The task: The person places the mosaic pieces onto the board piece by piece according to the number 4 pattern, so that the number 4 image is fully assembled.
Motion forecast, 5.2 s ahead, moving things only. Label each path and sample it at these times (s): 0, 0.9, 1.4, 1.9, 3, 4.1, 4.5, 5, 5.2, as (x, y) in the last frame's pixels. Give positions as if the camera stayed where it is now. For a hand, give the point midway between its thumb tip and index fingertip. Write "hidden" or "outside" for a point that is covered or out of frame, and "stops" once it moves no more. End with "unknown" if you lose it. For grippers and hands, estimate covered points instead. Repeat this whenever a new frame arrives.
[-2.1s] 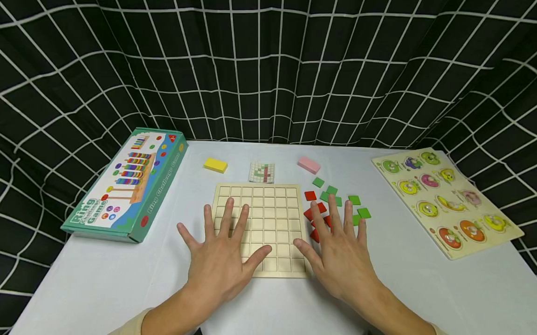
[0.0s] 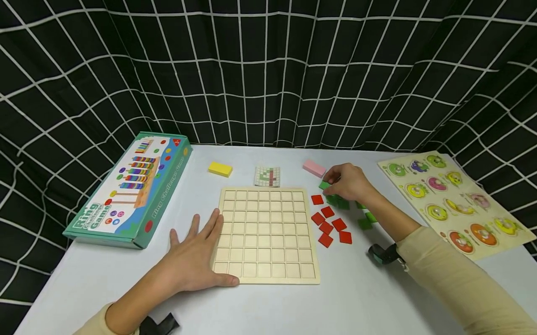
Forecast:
green square mosaic tile: (325, 185) (315, 186) (298, 188) (283, 193) (276, 195) stops
right hand: (329, 187) (321, 185) (303, 189) (290, 194) (282, 198) (292, 188) (310, 185) (335, 186) (342, 192)

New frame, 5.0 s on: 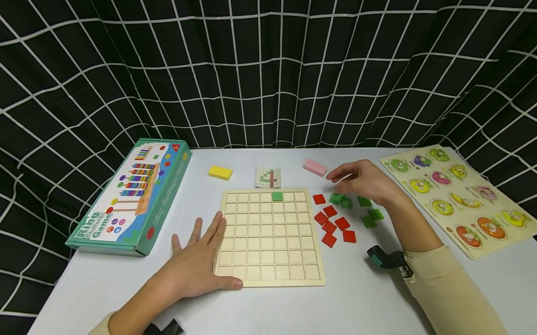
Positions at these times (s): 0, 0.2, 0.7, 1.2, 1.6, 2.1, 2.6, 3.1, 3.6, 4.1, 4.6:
green square mosaic tile: (346, 203) (346, 203) (346, 203) (346, 203) (345, 203) (345, 202) (342, 200) (332, 200) (313, 201) (294, 198) (278, 200)
right hand: (336, 185) (343, 190) (352, 201) (351, 205) (349, 205) (350, 205) (346, 201) (337, 200) (318, 202) (300, 198) (283, 202)

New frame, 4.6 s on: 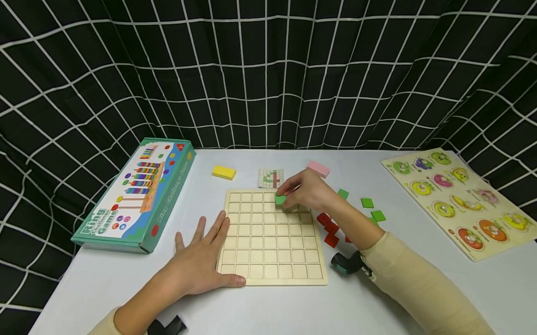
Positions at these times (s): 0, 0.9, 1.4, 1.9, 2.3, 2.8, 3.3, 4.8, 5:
green square mosaic tile: (281, 200) (270, 205) stops
right hand: (286, 202) (277, 207) (275, 209) (275, 208) (277, 203) (288, 195) (304, 188) (346, 185) (353, 187)

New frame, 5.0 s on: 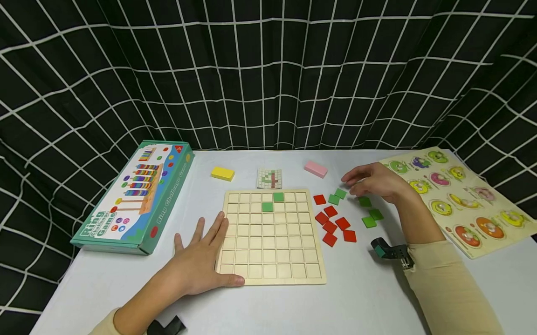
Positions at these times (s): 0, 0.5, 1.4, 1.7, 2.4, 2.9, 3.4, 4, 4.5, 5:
lime green square mosaic tile: (365, 201) (365, 201) (365, 200) (364, 200) (354, 196) (337, 197) (314, 199) (284, 204) (266, 213) (258, 216)
right hand: (350, 186) (359, 188) (368, 201) (367, 201) (357, 196) (341, 197) (319, 200) (290, 206) (272, 214) (265, 219)

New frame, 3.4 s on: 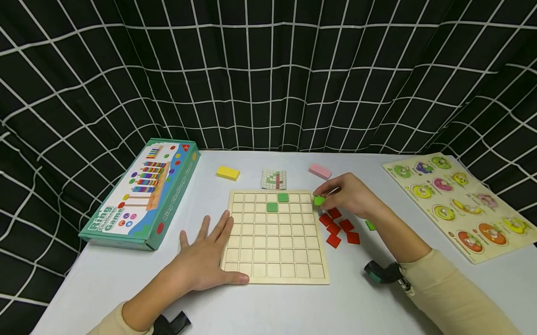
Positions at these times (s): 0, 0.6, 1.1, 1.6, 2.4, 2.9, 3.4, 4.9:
lime green square mosaic tile: (319, 200) (290, 204) (272, 213) (264, 215) stops
right hand: (323, 202) (295, 207) (277, 214) (270, 218) (266, 220) (266, 220) (272, 212) (361, 206)

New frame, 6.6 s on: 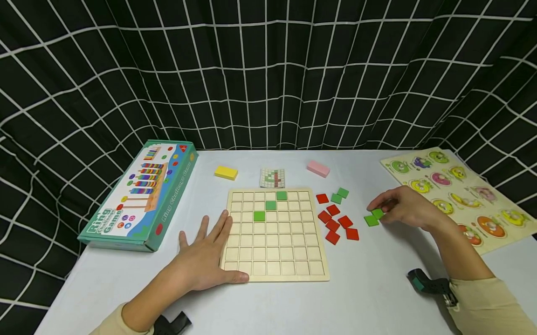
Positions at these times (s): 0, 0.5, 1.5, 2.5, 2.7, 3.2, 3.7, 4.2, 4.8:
lime green square mosaic tile: (378, 213) (378, 213) (373, 209) (327, 207) (316, 208) (291, 211) (266, 219) (251, 223) (247, 226)
right hand: (380, 215) (379, 214) (376, 210) (329, 209) (318, 209) (295, 212) (270, 222) (255, 227) (251, 230)

